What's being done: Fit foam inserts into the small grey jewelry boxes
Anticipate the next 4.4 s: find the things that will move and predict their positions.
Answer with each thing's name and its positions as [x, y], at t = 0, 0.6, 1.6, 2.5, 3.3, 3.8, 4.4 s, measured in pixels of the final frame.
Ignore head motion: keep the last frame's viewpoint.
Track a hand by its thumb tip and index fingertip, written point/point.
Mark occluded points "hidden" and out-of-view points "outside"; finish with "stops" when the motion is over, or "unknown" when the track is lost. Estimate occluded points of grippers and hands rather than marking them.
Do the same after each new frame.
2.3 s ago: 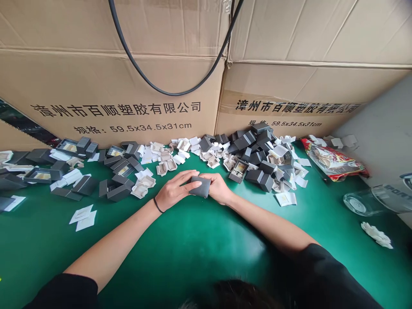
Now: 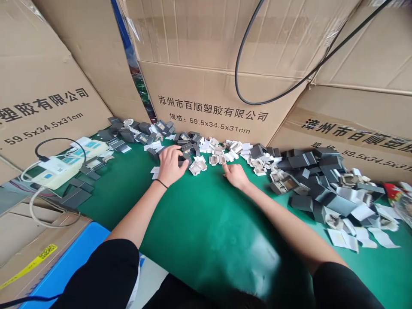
small grey jewelry box: [181, 160] [206, 175] [220, 183] [218, 180] [218, 183] stops
white folded insert: hidden hidden hidden [231, 156] [240, 167] [217, 182] [220, 176]
left hand: [186, 161]/[184, 158] [208, 178]/[203, 176] [214, 194]/[217, 190] [214, 190]/[221, 183] [213, 191]/[224, 180] [211, 179]/[211, 180] [219, 197]/[217, 166]
right hand: [223, 160]/[229, 175] [223, 173]/[226, 183] [204, 147]/[204, 147] [233, 157]/[232, 154] [244, 165]/[241, 168] [216, 188]/[215, 184] [223, 182]/[223, 182]

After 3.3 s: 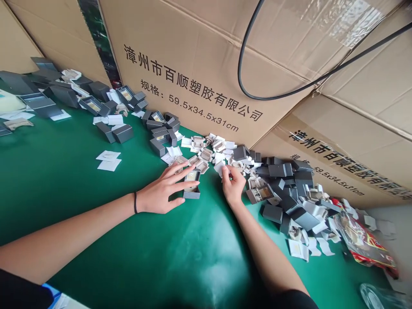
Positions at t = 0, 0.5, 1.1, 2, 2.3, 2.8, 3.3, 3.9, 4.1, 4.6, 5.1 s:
white folded insert: [221, 169] [190, 186] [196, 177] [189, 186] [189, 187] [187, 187] stops
left hand: [183, 196]/[200, 184] [183, 182]/[183, 183] [190, 203]/[194, 165] [186, 205]/[199, 175] [186, 203]/[198, 173] [187, 204]/[193, 164] [187, 204]/[194, 164] [187, 206]/[196, 167] [188, 206]/[196, 167] [186, 204]/[192, 163] [185, 203]/[186, 160]
right hand: [226, 168]/[221, 170] [188, 193]/[187, 189] [198, 186]/[197, 185] [191, 195]/[189, 196] [193, 198]/[191, 201] [193, 193]/[188, 189] [194, 191]/[191, 180] [189, 190]/[191, 189] [193, 190]/[192, 192] [192, 190]/[188, 186] [185, 202]/[189, 196]

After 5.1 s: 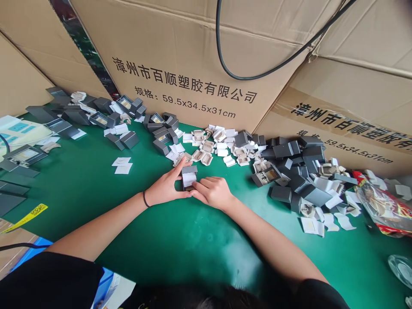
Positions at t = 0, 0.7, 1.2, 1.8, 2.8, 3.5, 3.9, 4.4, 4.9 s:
small grey jewelry box: [190, 178] [189, 180] [188, 177] [189, 183] [217, 168] [215, 171] [214, 170] [213, 169] [213, 173]
white folded insert: hidden hidden hidden hidden [232, 157] [214, 170] [213, 170] [212, 165] [212, 171]
left hand: [190, 193]/[184, 155] [187, 197]/[188, 162] [187, 191]/[187, 159] [187, 202]/[186, 165] [216, 174]/[210, 150] [216, 180]/[213, 153] [215, 179]/[211, 152] [213, 175]/[210, 152] [206, 161]/[212, 159]
right hand: [190, 193]/[194, 187] [188, 192]/[192, 187] [188, 189]/[189, 186] [176, 150]/[175, 154] [238, 157]/[235, 158] [223, 165]/[217, 164] [221, 165]/[216, 165] [221, 168]/[215, 161] [220, 173]/[211, 163]

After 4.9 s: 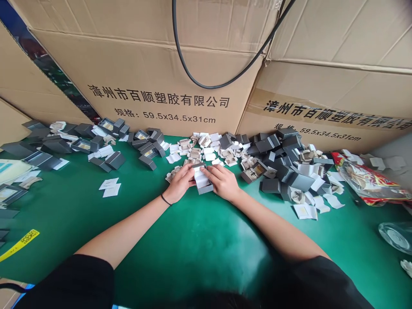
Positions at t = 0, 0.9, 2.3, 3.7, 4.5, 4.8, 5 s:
white folded insert: [202, 178] [196, 185] [206, 188] [200, 175] stops
white foam insert: hidden [209, 155] [205, 164] [216, 163] stops
left hand: [193, 168]/[200, 165] [198, 175]/[196, 165] [204, 183]/[200, 158] [198, 174]/[192, 153] [199, 175]/[194, 155] [200, 177]/[196, 157] [200, 175]/[197, 159]
right hand: [210, 178]/[200, 170] [206, 158]/[208, 150] [207, 170]/[206, 157] [205, 191]/[204, 179] [205, 188]/[201, 182] [204, 189]/[201, 182] [204, 193]/[202, 183]

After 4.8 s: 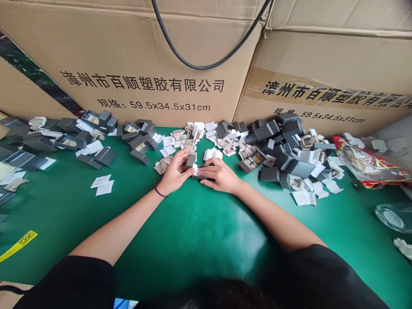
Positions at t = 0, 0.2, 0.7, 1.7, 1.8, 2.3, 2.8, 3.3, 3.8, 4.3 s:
small grey jewelry box: [196, 167] [195, 167] [198, 166] [202, 176] [202, 176] [197, 167] [197, 165] stops
white folded insert: [195, 170] [195, 168] [198, 169] [202, 178] [202, 178] [197, 169] hidden hidden hidden hidden
white foam insert: [212, 154] [212, 154] [210, 153] [208, 158] [208, 159] [212, 155] [204, 160] [202, 165] [202, 165] [202, 161]
left hand: [195, 169]/[190, 149] [196, 168]/[191, 150] [198, 170]/[196, 152] [201, 184]/[201, 167] [201, 186]/[201, 167] [199, 173]/[196, 153] [198, 171]/[193, 148] [198, 170]/[189, 145] stops
right hand: [201, 181]/[197, 174] [201, 185]/[198, 175] [211, 163]/[210, 150] [206, 167]/[205, 151] [207, 167]/[205, 150] [214, 161]/[210, 149] [205, 167]/[203, 156] [201, 172]/[199, 162] [200, 172]/[198, 160] [202, 170]/[200, 153]

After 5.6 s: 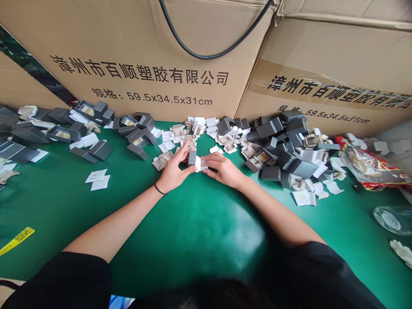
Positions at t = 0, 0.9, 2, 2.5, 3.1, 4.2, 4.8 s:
small grey jewelry box: [196, 161] [196, 161] [197, 164] [196, 163] [192, 173] [194, 172] [195, 177]
white foam insert: [201, 163] [201, 163] [204, 166] [201, 170] [196, 172] [202, 173] [201, 175]
left hand: [198, 168]/[188, 140] [197, 168]/[189, 140] [198, 169]/[186, 139] [195, 167]/[185, 140] [189, 158]/[186, 141] [194, 176]/[194, 172] [187, 184]/[192, 180]
right hand: [204, 171]/[200, 169] [206, 174]/[202, 169] [202, 172]/[199, 164] [199, 175]/[197, 172] [194, 175]/[192, 175] [201, 175]/[197, 172] [200, 179]/[199, 178]

